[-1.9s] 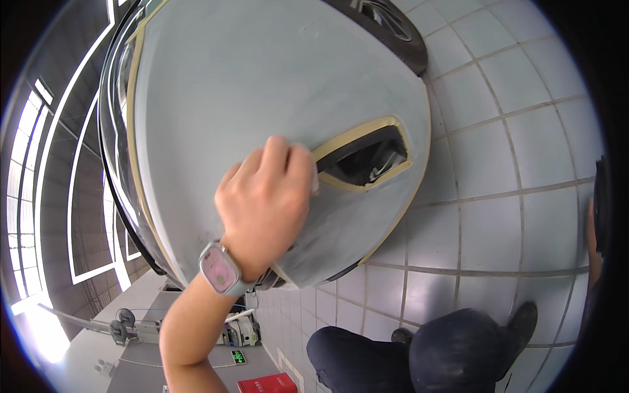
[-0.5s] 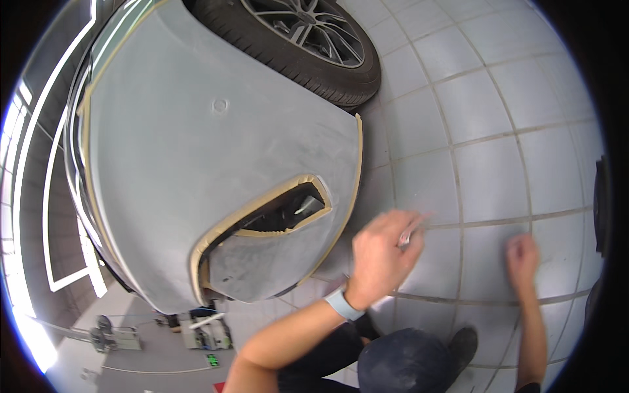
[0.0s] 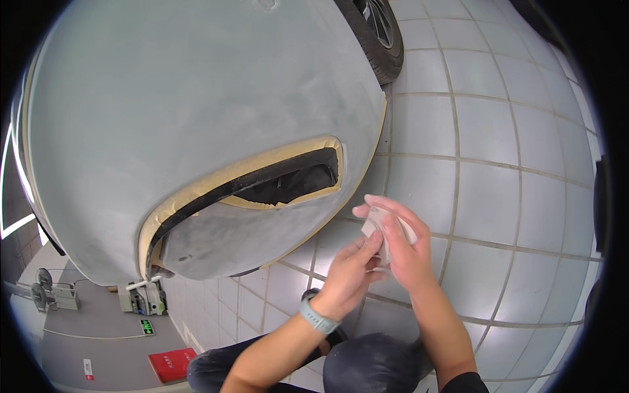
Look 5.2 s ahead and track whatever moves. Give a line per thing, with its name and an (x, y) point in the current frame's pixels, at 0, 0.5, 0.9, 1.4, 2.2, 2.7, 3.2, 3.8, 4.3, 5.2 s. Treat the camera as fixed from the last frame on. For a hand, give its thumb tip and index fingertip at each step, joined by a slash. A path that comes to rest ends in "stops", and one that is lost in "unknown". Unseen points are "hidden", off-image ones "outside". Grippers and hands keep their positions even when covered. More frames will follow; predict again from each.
white and pink sanding sponge: (387, 232) (370, 170) (359, 174) (356, 180) (358, 186) (359, 173) (356, 209) (355, 209) (360, 203) (393, 223)
left hand: (377, 240)/(383, 238) (108, 266)/(70, 255) (123, 261)/(89, 234) (122, 262)/(87, 234) (120, 262)/(88, 231) (121, 264)/(89, 234) (132, 260)/(100, 238) (304, 294)/(312, 276) (310, 292)/(316, 275) (328, 196)/(322, 197)
right hand: (386, 216)/(369, 199) (353, 161)/(358, 156) (345, 165)/(354, 159) (342, 160)/(348, 153) (348, 171)/(351, 169) (343, 162)/(349, 157) (342, 203)/(349, 201) (345, 195)/(348, 194) (345, 190)/(349, 191) (381, 212)/(381, 212)

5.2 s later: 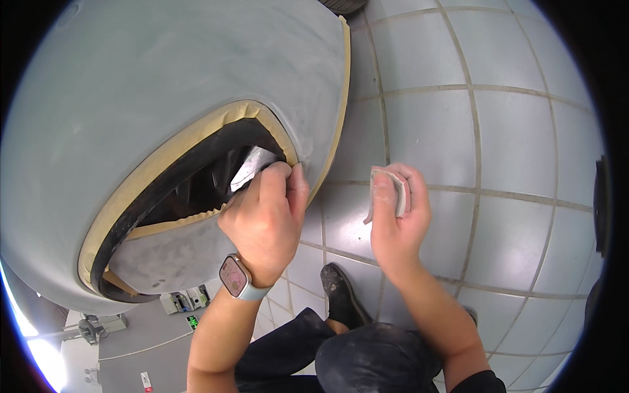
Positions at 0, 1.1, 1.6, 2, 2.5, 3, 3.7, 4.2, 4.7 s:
white and pink sanding sponge: (394, 192) (325, 180) (327, 173) (332, 180) (304, 198) (284, 188) (267, 188) (264, 187) (276, 177)
left hand: (297, 172)/(286, 177) (246, 239)/(244, 243) (262, 266)/(257, 269) (260, 268)/(258, 273) (305, 267)/(294, 240) (282, 227)/(282, 202) (271, 216)/(283, 184) (268, 216)/(278, 183) (279, 213)/(292, 174)
right hand: (374, 179)/(375, 177) (304, 170)/(310, 164) (307, 163)/(312, 158) (318, 163)/(322, 162) (317, 178)/(328, 174) (311, 169)/(307, 163) (299, 162)/(298, 169) (299, 163)/(297, 171) (310, 157)/(315, 165)

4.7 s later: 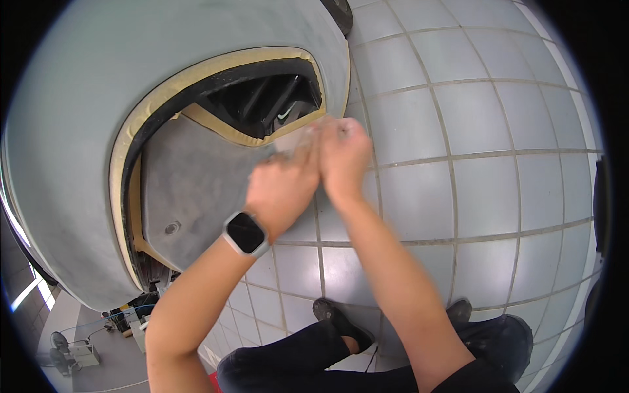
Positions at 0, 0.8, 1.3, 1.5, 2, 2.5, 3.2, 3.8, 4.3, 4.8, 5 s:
white and pink sanding sponge: (295, 140) (297, 141) (255, 166) (261, 162) (237, 162) (243, 181) (265, 155) (290, 247) (300, 249) (280, 201) (298, 213)
left hand: (296, 174)/(310, 135) (292, 175)/(304, 137) (259, 197)/(271, 160) (262, 191)/(278, 150) (229, 194)/(251, 155) (217, 189)/(230, 156) (242, 196)/(241, 181) (305, 256)/(288, 224) (313, 233)/(315, 181) (287, 188)/(286, 195) (301, 194)/(302, 207)
right hand: (324, 122)/(325, 133) (325, 121)/(323, 130) (297, 140)/(295, 147) (301, 135)/(298, 143) (272, 147)/(262, 161) (258, 158)/(242, 167) (273, 152)/(263, 164) (282, 238)/(286, 234) (259, 238)/(266, 228) (282, 137)/(282, 134) (259, 134)/(262, 133)

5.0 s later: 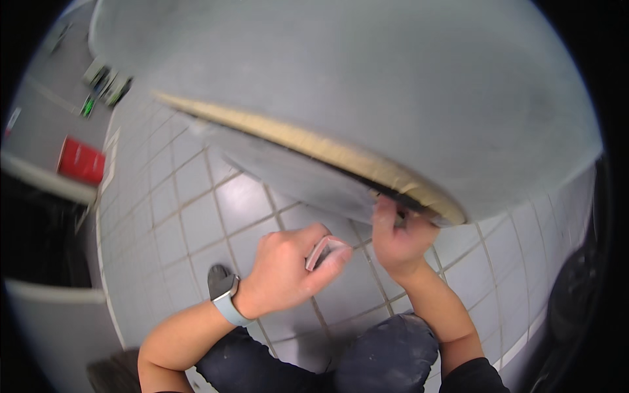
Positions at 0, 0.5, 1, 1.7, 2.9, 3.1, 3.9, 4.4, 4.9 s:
white and pink sanding sponge: (322, 252) (294, 270) (348, 201) (344, 184) (358, 189) (343, 189) (381, 194) (390, 227) (335, 172)
left hand: (341, 254)/(327, 250) (314, 266)/(297, 269) (360, 186)/(342, 188) (417, 180)/(404, 175) (431, 184)/(414, 180) (418, 182)/(402, 181) (376, 180)/(364, 185) (395, 213)/(386, 213) (343, 159)/(337, 165)
right hand: (384, 193)/(385, 193) (383, 176)/(391, 191) (407, 347)/(417, 341) (389, 355)/(406, 347) (363, 373)/(381, 365) (361, 369)/(381, 360) (364, 364)/(384, 356) (367, 361)/(387, 352) (373, 361)/(394, 353)

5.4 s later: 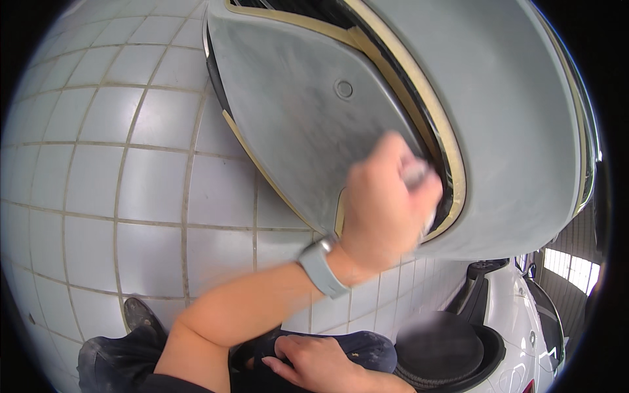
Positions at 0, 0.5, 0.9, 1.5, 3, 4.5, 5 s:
white and pink sanding sponge: (415, 173) (407, 169) (381, 149) (401, 189) (382, 163) (433, 180) (440, 111)
left hand: (427, 168)/(409, 169) (421, 169)/(401, 171) (369, 112)/(357, 123) (375, 157)/(401, 145) (365, 135)/(390, 112) (408, 117)/(450, 126) (391, 31)/(449, 61)
right hand: (267, 360)/(289, 354) (266, 349)/(288, 345) (384, 198)/(343, 194) (416, 209)/(376, 202) (363, 146)/(403, 127) (420, 151)/(462, 149) (459, 110)/(493, 107)

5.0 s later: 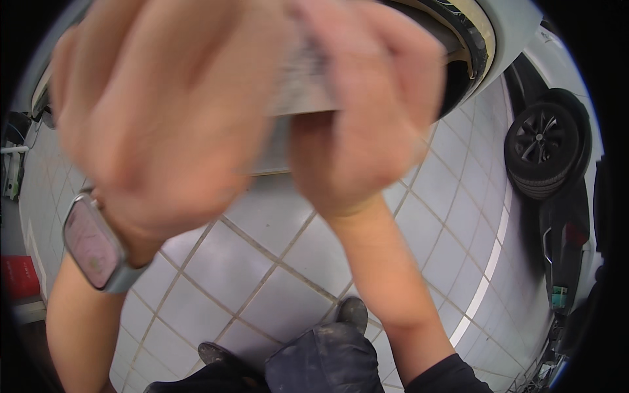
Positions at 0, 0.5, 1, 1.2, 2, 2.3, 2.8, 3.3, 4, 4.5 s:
white and pink sanding sponge: (300, 79) (265, 89) (289, 106) (337, 109) hidden hidden hidden (260, 107) (144, 157) (152, 157)
left hand: (172, 92)/(230, 26) (162, 95)/(204, 33) (185, 131)/(214, 63) (247, 128)/(271, 61) (381, 115)/(371, 105) (423, 124)/(419, 112) (411, 71)/(378, 57) (220, 124)/(197, 117) (134, 159)/(122, 145) (138, 167)/(131, 147)
right hand: (315, 33)/outside (287, 76)/(272, 29) (341, 121)/(328, 62) (362, 108)/(355, 56) (408, 63)/(433, 25) (406, 102)/(423, 74) (393, 79)/(426, 55) (257, 101)/(255, 53) (191, 160)/(155, 130) (188, 162)/(156, 132)

